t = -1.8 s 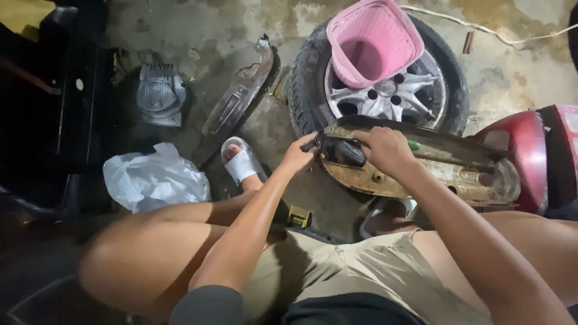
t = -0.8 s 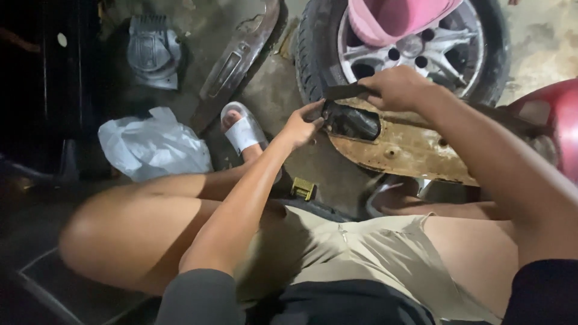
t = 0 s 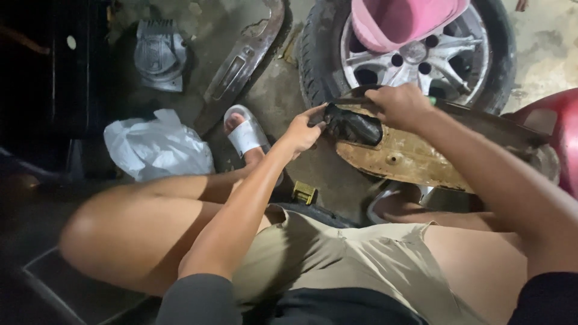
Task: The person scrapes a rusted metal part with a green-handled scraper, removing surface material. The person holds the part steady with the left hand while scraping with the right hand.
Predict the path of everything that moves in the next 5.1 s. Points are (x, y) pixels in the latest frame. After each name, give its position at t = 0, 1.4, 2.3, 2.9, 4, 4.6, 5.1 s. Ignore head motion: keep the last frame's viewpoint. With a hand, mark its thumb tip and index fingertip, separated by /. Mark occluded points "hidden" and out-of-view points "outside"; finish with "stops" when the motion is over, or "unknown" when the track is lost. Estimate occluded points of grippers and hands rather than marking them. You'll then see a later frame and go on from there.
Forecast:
green-handled scraper: (364, 102) (353, 81) (363, 128) (358, 114) (358, 120) (351, 121) (341, 122)
right hand: (377, 112)/(380, 112) (353, 99)/(368, 83) (373, 140)/(370, 123) (368, 128)/(366, 116) (366, 131)/(369, 124) (360, 131)/(356, 119) (355, 147)/(353, 130)

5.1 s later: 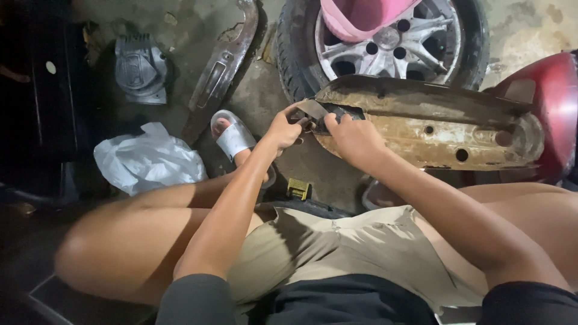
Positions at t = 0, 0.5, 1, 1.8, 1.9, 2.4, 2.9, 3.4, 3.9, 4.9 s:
green-handled scraper: (323, 116) (339, 101) (340, 109) (345, 100) (342, 95) (345, 94) (346, 113) (370, 113) (354, 114) (350, 114)
right hand: (340, 138)/(336, 121) (357, 113)/(342, 98) (351, 124)/(345, 109) (357, 110)/(349, 101) (354, 104)/(345, 94) (353, 104)/(351, 97) (344, 116)/(354, 116) (371, 120)/(379, 102) (352, 118)/(360, 107) (352, 119)/(361, 110)

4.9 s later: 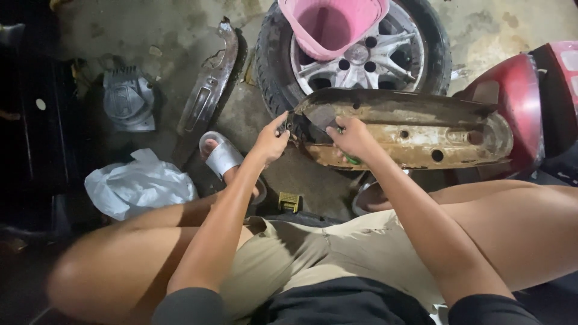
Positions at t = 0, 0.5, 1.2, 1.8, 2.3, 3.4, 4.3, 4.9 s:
green-handled scraper: (330, 125) (331, 123) (328, 124) (340, 121) (332, 126) (355, 121) stops
right hand: (331, 130)/(339, 122) (328, 129)/(335, 119) (325, 131)/(336, 126) (348, 136)/(344, 121) (333, 146)/(333, 131) (368, 130)/(371, 115) (363, 133)/(365, 119) (361, 134)/(365, 120)

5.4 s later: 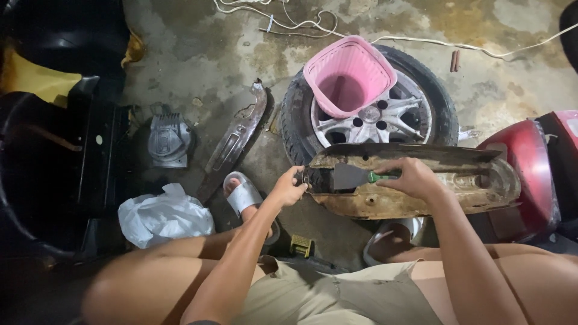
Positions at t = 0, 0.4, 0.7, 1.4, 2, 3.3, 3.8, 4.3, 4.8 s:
green-handled scraper: (367, 177) (365, 175) (367, 176) (363, 176) (361, 175) (348, 177) stops
right hand: (375, 186)/(376, 173) (381, 182)/(380, 168) (380, 183)/(383, 171) (372, 188)/(376, 177) (372, 183)/(376, 171) (357, 185)/(360, 174) (361, 187)/(363, 173) (359, 183)/(360, 174) (358, 180)/(360, 173)

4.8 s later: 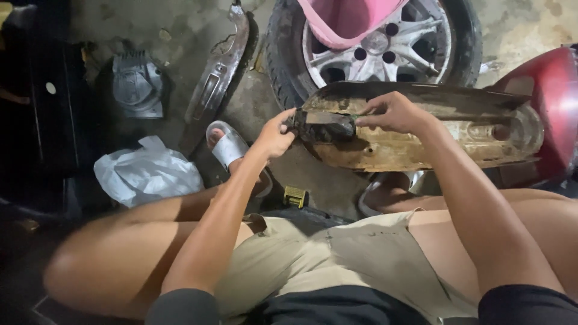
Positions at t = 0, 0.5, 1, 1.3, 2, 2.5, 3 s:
right hand: (357, 125)/(359, 117) (355, 125)/(358, 117) (359, 117)/(361, 122) (356, 116)/(362, 123) (373, 121)/(377, 110) (369, 126)/(371, 111) (364, 124)/(367, 111)

